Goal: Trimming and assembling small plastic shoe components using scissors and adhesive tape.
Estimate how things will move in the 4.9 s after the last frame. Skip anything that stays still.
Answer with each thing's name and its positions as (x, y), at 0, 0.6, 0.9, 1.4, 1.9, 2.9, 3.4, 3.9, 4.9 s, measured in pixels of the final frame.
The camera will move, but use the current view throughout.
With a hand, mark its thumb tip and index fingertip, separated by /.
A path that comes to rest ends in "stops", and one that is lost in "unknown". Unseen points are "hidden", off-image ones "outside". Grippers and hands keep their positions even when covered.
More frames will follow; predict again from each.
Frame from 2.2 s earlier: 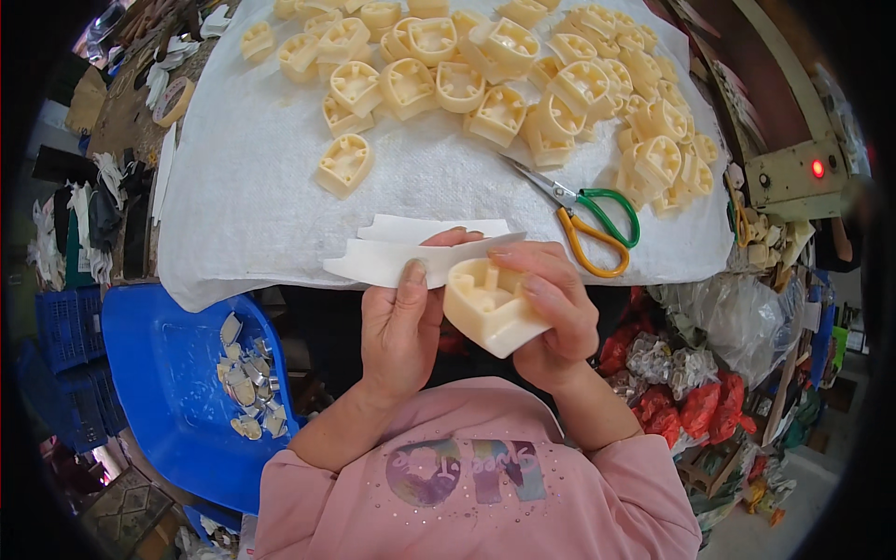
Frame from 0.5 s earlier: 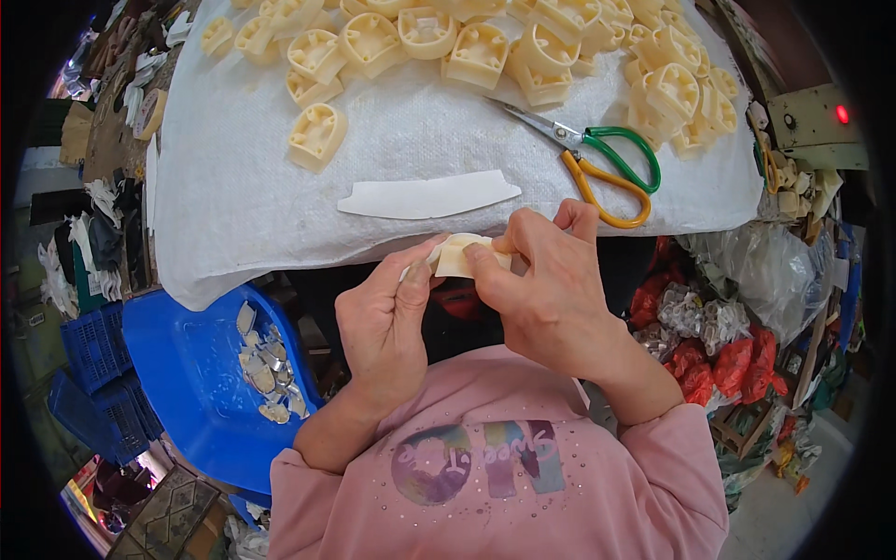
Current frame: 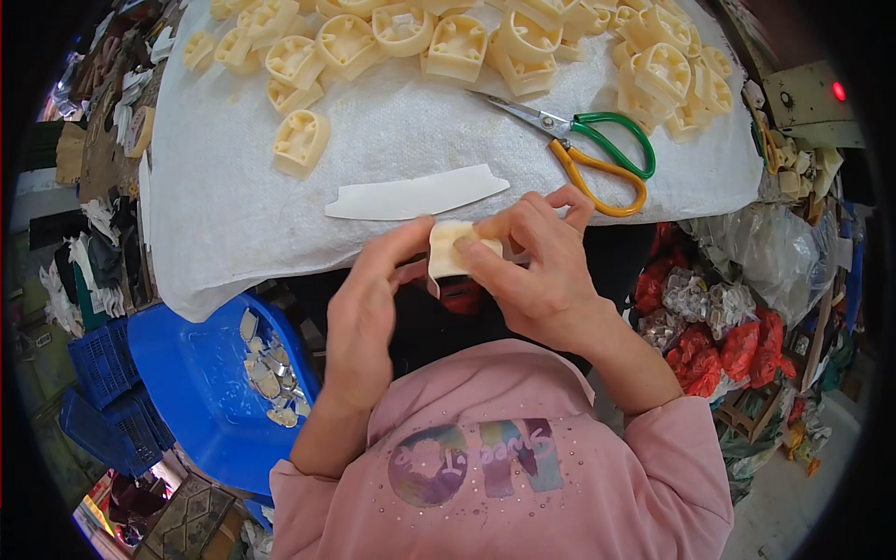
cream plastic shoe heel: (459, 249) (456, 270) (460, 267) (461, 268) (463, 281) (487, 309) (491, 286) (472, 270) (474, 281)
white-backed silver wrapping strip: (431, 276) (434, 306) (440, 284) (441, 273) (448, 270) (462, 271) (469, 272) (465, 308) (500, 241)
left hand: (405, 276)/(426, 217) (447, 276)/(479, 248) (434, 265)/(453, 225) (445, 294)/(439, 276) (439, 280)/(441, 274) (479, 278)/(454, 283) (473, 303)/(463, 255) (486, 295)/(469, 283) (464, 311)/(463, 316)
right hand: (485, 275)/(461, 256) (489, 295)/(469, 288) (490, 283)/(470, 269) (487, 287)/(468, 264) (498, 292)/(474, 273) (512, 304)/(477, 290) (516, 293)/(486, 267) (500, 292)/(478, 279) (551, 225)/(521, 228)

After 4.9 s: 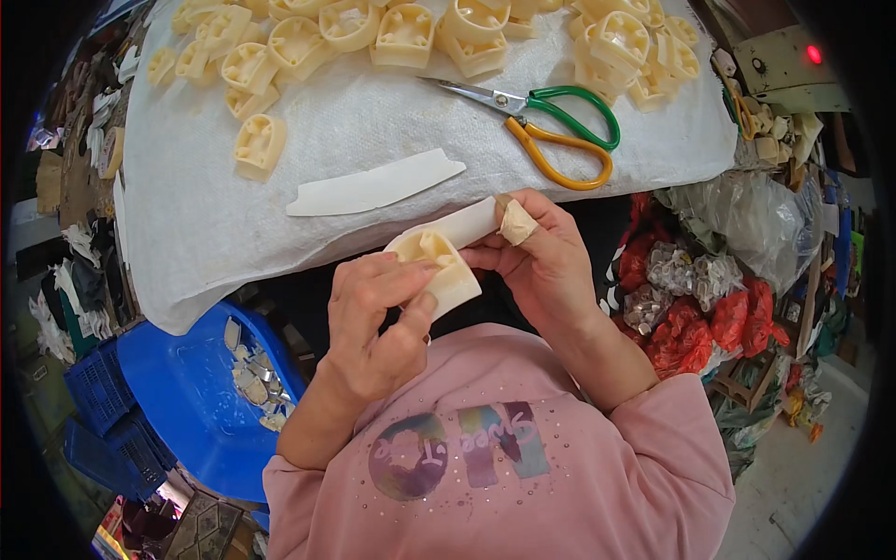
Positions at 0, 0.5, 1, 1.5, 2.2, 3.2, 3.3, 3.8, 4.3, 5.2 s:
cream plastic shoe heel: (435, 269) (436, 253) (425, 238) (439, 258) (412, 229) (431, 231) (428, 232) (436, 258) (454, 270) (463, 234)
white-backed silver wrapping strip: (459, 225) (459, 228) (457, 240) (483, 287) (426, 211) (440, 214) (436, 214) (391, 256) (411, 257) (427, 234)
left hand: (430, 299)/(426, 304) (440, 283)/(432, 302) (418, 262)/(413, 267) (446, 280)/(425, 286) (414, 249)/(395, 249) (426, 246)/(411, 252) (423, 246)/(409, 251) (427, 254)/(413, 247) (445, 260)/(428, 252) (448, 323)/(430, 250)
right hand: (511, 206)/(482, 211) (491, 236)/(460, 234) (472, 243)/(444, 226) (455, 270)/(423, 205) (469, 238)/(457, 194) (461, 232)/(458, 215) (458, 236)/(453, 217) (456, 240)/(449, 222) (454, 230)/(460, 223) (471, 274)/(462, 154)

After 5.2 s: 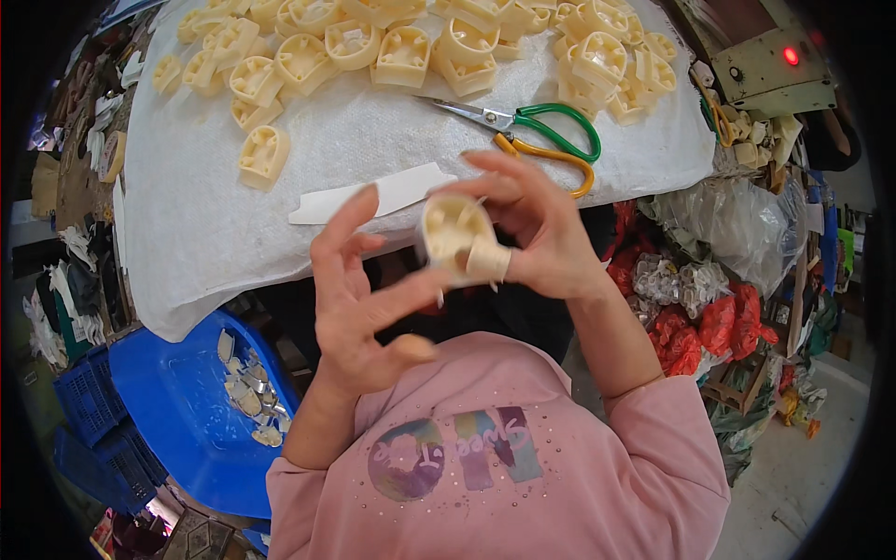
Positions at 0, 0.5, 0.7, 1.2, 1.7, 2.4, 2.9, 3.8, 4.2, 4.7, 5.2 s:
cream plastic shoe heel: (456, 238) (428, 267) (428, 275) (426, 287) (441, 296) (420, 277) (425, 280) (438, 289) (415, 288) (420, 311) (411, 329)
white-backed silver wrapping strip: (423, 238) (401, 238) (394, 258) (412, 249) (412, 245) (413, 239) (412, 246) (427, 250) (410, 248) (383, 285) (376, 296)
left hand: (444, 320)/(428, 250) (408, 254)/(422, 209) (391, 245)/(421, 205) (360, 254)/(414, 195) (405, 247)/(416, 204) (367, 249)/(404, 214) (376, 240)/(410, 228) (395, 240)/(417, 215) (360, 250)/(400, 227) (402, 343)/(384, 236) (307, 302)/(390, 241)
right hand: (464, 274)/(455, 165) (430, 302)/(438, 198) (432, 313)/(429, 212) (446, 242)/(413, 226) (429, 263)/(411, 251) (442, 273)/(407, 222) (439, 255)/(419, 236) (436, 263)/(414, 241) (439, 289)/(404, 241) (426, 335)/(413, 255) (437, 361)/(414, 263)

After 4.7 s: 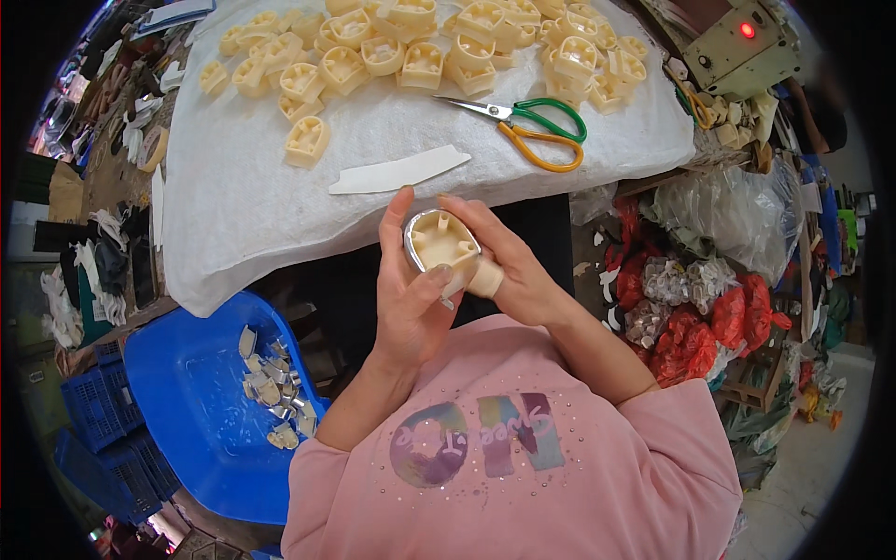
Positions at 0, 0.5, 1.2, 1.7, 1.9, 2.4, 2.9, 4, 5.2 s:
cream plastic shoe heel: (442, 246) (435, 262) (450, 256) (462, 283) (466, 295) (444, 270) (384, 250) (367, 256) (445, 229)
white-backed silver wrapping strip: (412, 224) (405, 233) (460, 243) (454, 254) (451, 268) (430, 241) (383, 209) (360, 216) (456, 252)
left hand: (429, 262)/(411, 191) (344, 245)/(416, 192) (473, 304)/(402, 204) (440, 306)/(438, 242) (454, 312)/(454, 252) (456, 285)/(422, 243) (408, 262)/(354, 219) (389, 262)/(330, 225) (453, 243)/(426, 185)
right hand: (448, 271)/(436, 200) (459, 279)/(437, 206) (447, 271)/(446, 220) (485, 225)/(474, 239) (476, 266)/(473, 257) (463, 225)/(436, 227) (398, 223)/(386, 200) (382, 219)/(366, 206) (451, 201)/(442, 193)

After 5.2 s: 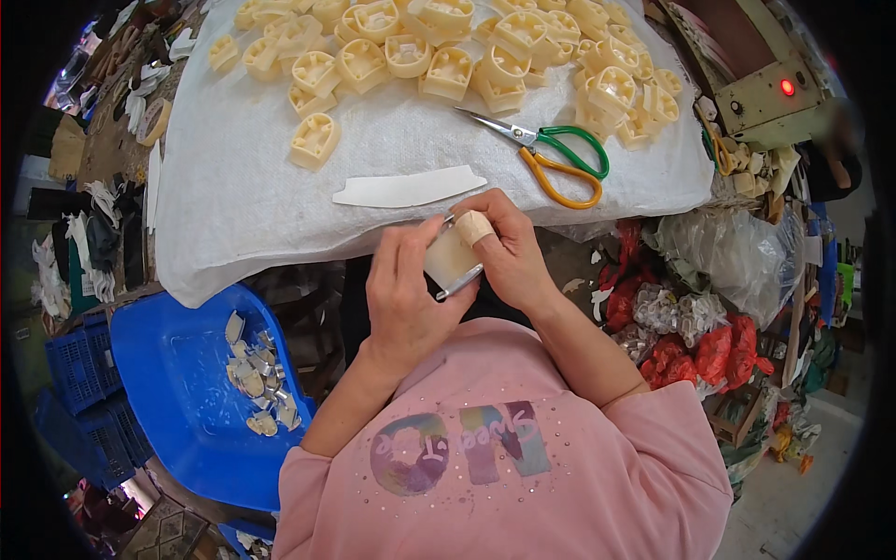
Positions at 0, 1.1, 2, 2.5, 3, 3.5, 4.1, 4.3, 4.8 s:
cream plastic shoe heel: (452, 258) (402, 232) (440, 244) (424, 240) (432, 242) (447, 234) (491, 199) (519, 191) (504, 188)
white-backed silver wrapping strip: (461, 283) (382, 257) (428, 272) (452, 256) (440, 226) (454, 214) (470, 218) (501, 204) (489, 201)
green and yellow handled scissors: (533, 143) (533, 143) (534, 142) (567, 220) (525, 301) (527, 294) (607, 224) (662, 194) (618, 171)
left hand: (458, 271)/(440, 214) (349, 232)/(403, 197) (445, 283)/(423, 200) (433, 271)/(410, 207) (437, 271)/(419, 219) (456, 262)/(437, 211) (480, 229)/(488, 171) (496, 215)/(520, 164) (483, 210)/(509, 160)
right hand: (463, 229)/(454, 218) (458, 262)/(458, 233) (562, 181)/(556, 147) (571, 229)/(568, 180) (534, 341)/(506, 295) (533, 332)/(512, 288) (619, 277)/(616, 215) (654, 227)/(643, 168) (605, 175)/(612, 143)

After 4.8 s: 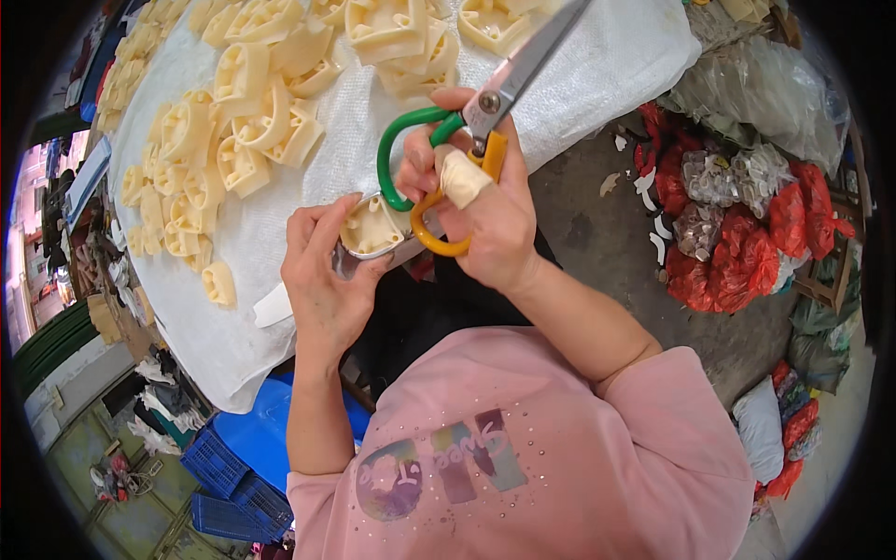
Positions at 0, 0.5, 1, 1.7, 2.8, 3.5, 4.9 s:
cream plastic shoe heel: (374, 225) (374, 226) (377, 218) (379, 214) (295, 322) (336, 437) hidden
white-backed silver wrapping strip: (363, 255) (358, 258) (367, 251) (369, 243) (318, 340) hidden hidden
green and yellow handled scissors: (479, 123) (498, 87) (426, 109) (460, 216) (377, 160) (366, 173) (339, 201)
left hand: (370, 259)/(353, 198) (371, 258)/(351, 201) (375, 250)/(353, 194) (379, 245)/(357, 193) (317, 351)/(269, 298) (335, 435)/(335, 438) (318, 335)/(296, 325)
right hand: (440, 164)/(433, 97) (420, 145)/(409, 78) (414, 145)/(387, 85) (480, 221)/(441, 139) (425, 171)/(387, 120) (418, 174)/(380, 137) (316, 284)/(306, 279)

